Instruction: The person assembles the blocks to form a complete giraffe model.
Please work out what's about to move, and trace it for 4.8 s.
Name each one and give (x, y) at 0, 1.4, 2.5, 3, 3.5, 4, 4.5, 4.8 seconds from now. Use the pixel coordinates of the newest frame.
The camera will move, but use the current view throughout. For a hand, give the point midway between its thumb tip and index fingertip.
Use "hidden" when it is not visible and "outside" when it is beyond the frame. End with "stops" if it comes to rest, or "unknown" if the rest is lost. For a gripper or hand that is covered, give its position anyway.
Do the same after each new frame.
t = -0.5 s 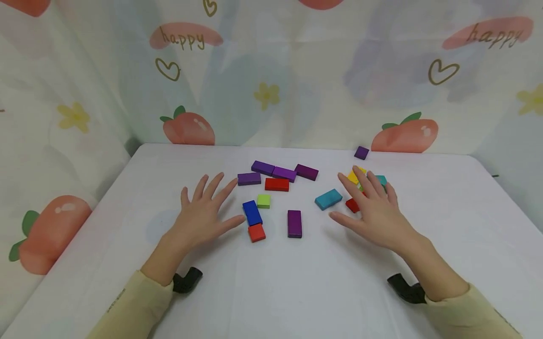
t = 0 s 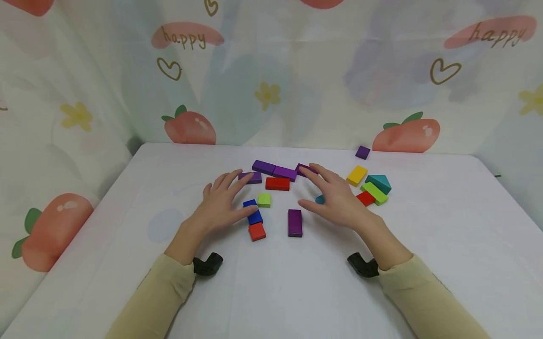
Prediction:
violet rectangular block: (264, 167) (264, 167) (269, 170) (269, 186) (269, 204) (270, 220) (271, 225) (271, 224)
red rectangular block: (277, 184) (278, 186) (295, 174) (298, 175) (294, 180) (285, 191) (271, 203) (270, 207)
blue rectangular block: (253, 213) (253, 213) (253, 213) (253, 213) (252, 229) (251, 248) (250, 254) (250, 254)
small red square block: (257, 232) (257, 232) (257, 232) (257, 232) (258, 247) (259, 269) (259, 277) (259, 277)
small lime square block: (264, 200) (264, 200) (264, 200) (264, 200) (267, 217) (267, 235) (270, 242) (270, 242)
left hand: (264, 190) (272, 172) (278, 169) (278, 185) (277, 204) (278, 220) stops
right hand: (310, 185) (291, 188) (309, 177) (311, 179) (309, 184) (299, 193) (284, 205) (283, 204)

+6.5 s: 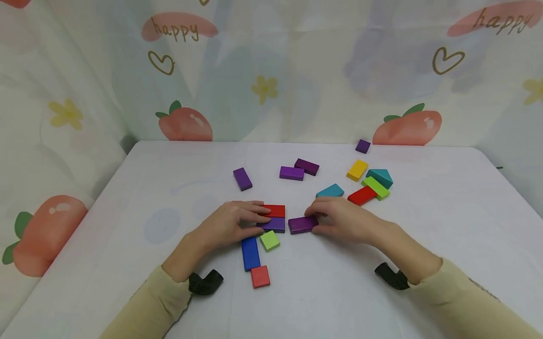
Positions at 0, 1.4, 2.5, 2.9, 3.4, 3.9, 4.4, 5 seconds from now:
bright purple rectangular block: (292, 173) (292, 173) (290, 179) (297, 195) (299, 210) stops
right hand: (318, 225) (314, 187) (305, 179) (314, 196) (315, 210) (313, 221) stops

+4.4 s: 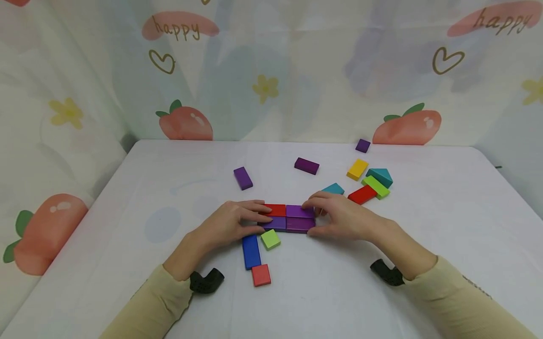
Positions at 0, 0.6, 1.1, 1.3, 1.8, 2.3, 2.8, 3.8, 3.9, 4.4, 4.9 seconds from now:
teal rectangular block: (333, 190) (333, 190) (333, 190) (333, 190) (329, 193) (328, 192) (326, 205) (312, 253) stops
right hand: (314, 221) (314, 223) (315, 219) (326, 202) (337, 194) (334, 194) (333, 209) (320, 255) stops

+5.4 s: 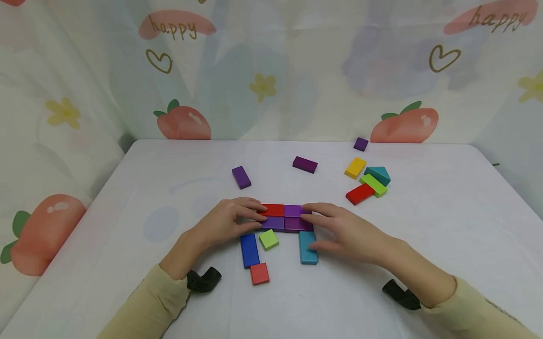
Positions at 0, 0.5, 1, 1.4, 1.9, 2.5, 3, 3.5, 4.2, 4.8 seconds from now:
blue rectangular block: (249, 250) (249, 250) (249, 250) (249, 250) (249, 250) (250, 249) (252, 251) (254, 252) (261, 245) (260, 244)
left hand: (273, 223) (273, 223) (273, 224) (273, 223) (271, 223) (257, 251) (260, 256) (263, 256) (269, 250) (270, 249)
right hand: (314, 232) (308, 232) (308, 233) (309, 233) (309, 231) (313, 219) (310, 228) (311, 232) unknown

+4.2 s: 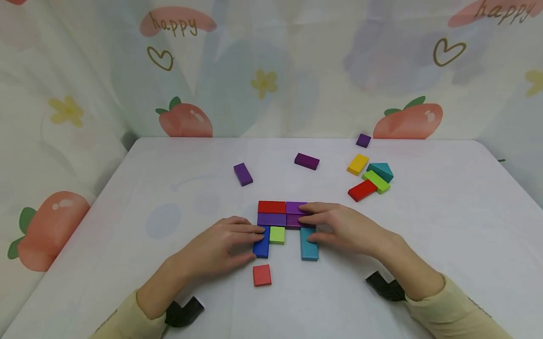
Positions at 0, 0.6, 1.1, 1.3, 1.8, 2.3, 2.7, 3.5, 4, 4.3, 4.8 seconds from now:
left hand: (271, 247) (271, 246) (274, 278) (275, 278) (271, 272) (271, 271) (275, 262) (279, 236) stops

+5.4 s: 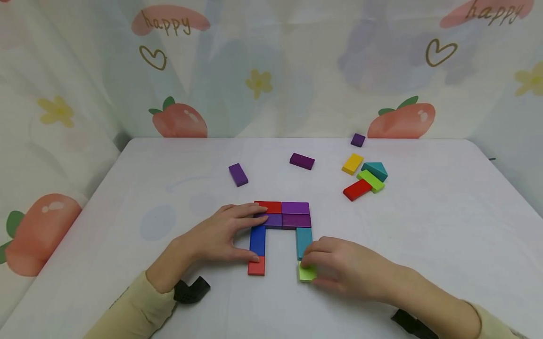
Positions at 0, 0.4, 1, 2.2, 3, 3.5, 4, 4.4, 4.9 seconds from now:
red rectangular block: (357, 189) (357, 189) (357, 189) (357, 189) (357, 189) (357, 189) (353, 193) (348, 198) (325, 216)
right hand: (316, 275) (317, 279) (316, 274) (307, 238) (307, 240) (348, 195) (359, 196) (353, 202) (332, 218)

